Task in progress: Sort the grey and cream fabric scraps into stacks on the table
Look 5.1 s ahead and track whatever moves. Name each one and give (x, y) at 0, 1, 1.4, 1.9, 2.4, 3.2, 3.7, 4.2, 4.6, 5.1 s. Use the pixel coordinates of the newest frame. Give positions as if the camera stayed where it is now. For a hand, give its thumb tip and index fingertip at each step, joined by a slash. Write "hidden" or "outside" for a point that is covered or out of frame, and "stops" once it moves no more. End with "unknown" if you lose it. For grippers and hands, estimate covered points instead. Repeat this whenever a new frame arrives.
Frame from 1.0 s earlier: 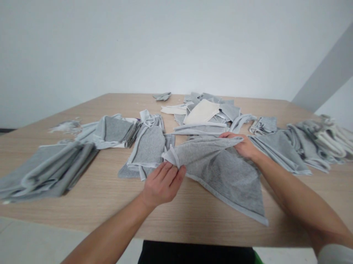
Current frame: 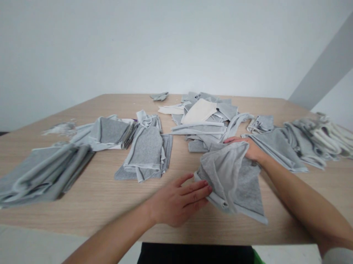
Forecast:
grey fabric scrap with pale edges: (232, 178) (231, 182) (230, 184) (234, 183) (233, 183) (233, 185) (232, 185) (230, 181) (231, 181) (233, 182)
left hand: (197, 207)/(206, 203) (204, 216)/(209, 211) (205, 221)/(213, 214) (197, 189)/(209, 182) (200, 190)/(200, 190) (201, 206)/(206, 193) (205, 211)/(207, 199) (205, 205)/(206, 203) (206, 209)/(205, 203) (196, 192)/(198, 192)
right hand: (231, 149)/(227, 149) (228, 153)/(234, 158) (233, 151)/(235, 156) (232, 154)/(232, 156) (233, 150)/(234, 152) (228, 149)/(231, 151) (238, 160)/(249, 169) (233, 184)/(242, 192) (225, 184)/(227, 190) (219, 204)/(219, 202)

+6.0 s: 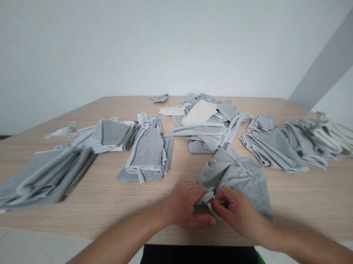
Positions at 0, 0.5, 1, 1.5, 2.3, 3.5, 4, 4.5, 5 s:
grey fabric scrap with pale edges: (234, 183) (234, 181) (231, 186) (232, 183) (235, 174) (229, 186) (233, 201) (227, 190) (214, 184)
left hand: (217, 225)/(207, 201) (200, 203)/(201, 204) (195, 194)/(201, 192) (190, 186)/(195, 182) (183, 178)/(186, 171) (186, 177)/(189, 175) (196, 206)/(205, 206) (176, 167)/(178, 163) (167, 162)/(167, 157)
right hand: (211, 202)/(218, 207) (214, 199)/(210, 193) (226, 186)/(219, 165) (240, 163)/(233, 158) (257, 153)/(264, 150) (246, 202)/(233, 190) (234, 165)/(231, 165) (239, 160)/(232, 161) (234, 162)/(230, 159)

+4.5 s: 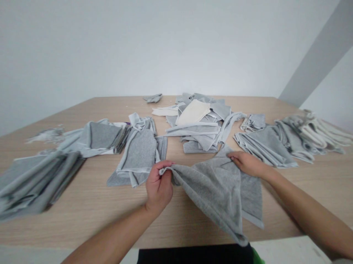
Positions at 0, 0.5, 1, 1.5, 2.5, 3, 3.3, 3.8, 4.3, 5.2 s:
grey fabric scrap with pale edges: (221, 189) (207, 183) (212, 191) (211, 184) (223, 177) (221, 181) (221, 182) (220, 174) (222, 173) (225, 171)
left hand: (169, 169)/(170, 165) (160, 164)/(160, 159) (163, 168)/(165, 162) (163, 166)/(164, 160) (171, 170)/(171, 156) (170, 166)/(172, 159) (172, 168)/(174, 161) (165, 166)/(165, 157) (165, 163)/(165, 160) (172, 165)/(166, 163)
right hand: (232, 159)/(226, 159) (228, 160)/(224, 158) (209, 248)/(192, 200) (222, 196)/(209, 192) (236, 148)/(243, 165) (221, 162)/(223, 167) (229, 154)/(230, 168) (240, 145)/(233, 152) (247, 142)/(239, 150) (249, 136)/(244, 145)

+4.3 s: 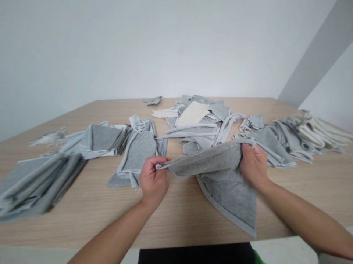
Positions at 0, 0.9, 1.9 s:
left hand: (165, 164)/(164, 161) (172, 166)/(165, 163) (167, 164)/(164, 164)

